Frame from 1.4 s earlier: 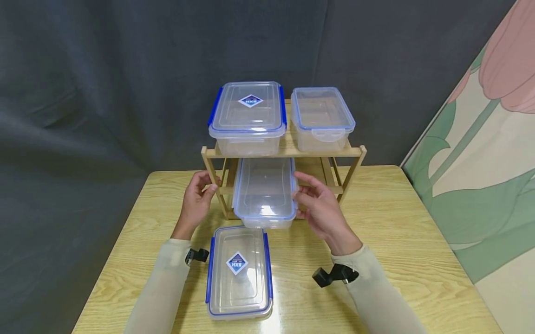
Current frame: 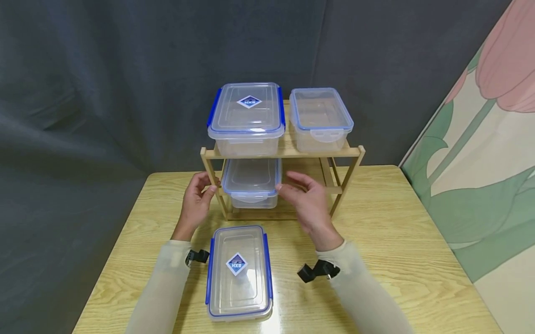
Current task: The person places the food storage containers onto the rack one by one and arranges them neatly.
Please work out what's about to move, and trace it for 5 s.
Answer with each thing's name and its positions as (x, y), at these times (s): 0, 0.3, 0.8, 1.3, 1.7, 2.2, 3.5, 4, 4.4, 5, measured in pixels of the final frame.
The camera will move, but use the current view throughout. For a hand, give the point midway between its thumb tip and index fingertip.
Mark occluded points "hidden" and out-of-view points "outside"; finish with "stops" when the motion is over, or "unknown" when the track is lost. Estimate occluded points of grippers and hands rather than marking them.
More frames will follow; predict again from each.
shallow labeled container with dark blue clips: (240, 273) (240, 273) (240, 273) (240, 273) (240, 273) (240, 273) (240, 274) (241, 273) (244, 272) (254, 273)
right hand: (289, 181) (285, 182) (290, 187) (293, 203) (289, 223) (283, 251) (271, 288) (269, 284) (273, 283) (283, 285)

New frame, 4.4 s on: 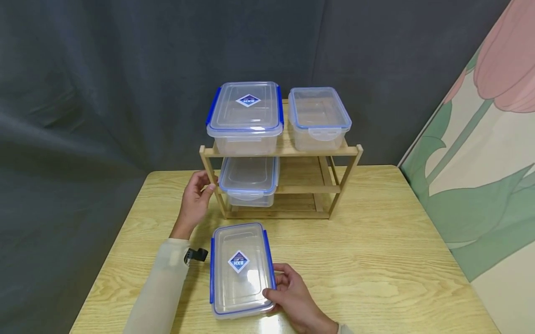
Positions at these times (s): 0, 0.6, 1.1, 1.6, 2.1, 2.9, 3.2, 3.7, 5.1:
shallow labeled container with dark blue clips: (242, 270) (251, 270) (262, 269) (275, 264) (287, 258) (307, 249) (315, 244) (321, 223) (316, 182)
right hand: (271, 281) (281, 283) (293, 278) (307, 274) (322, 269) (344, 263) (352, 258) (357, 238) (350, 189)

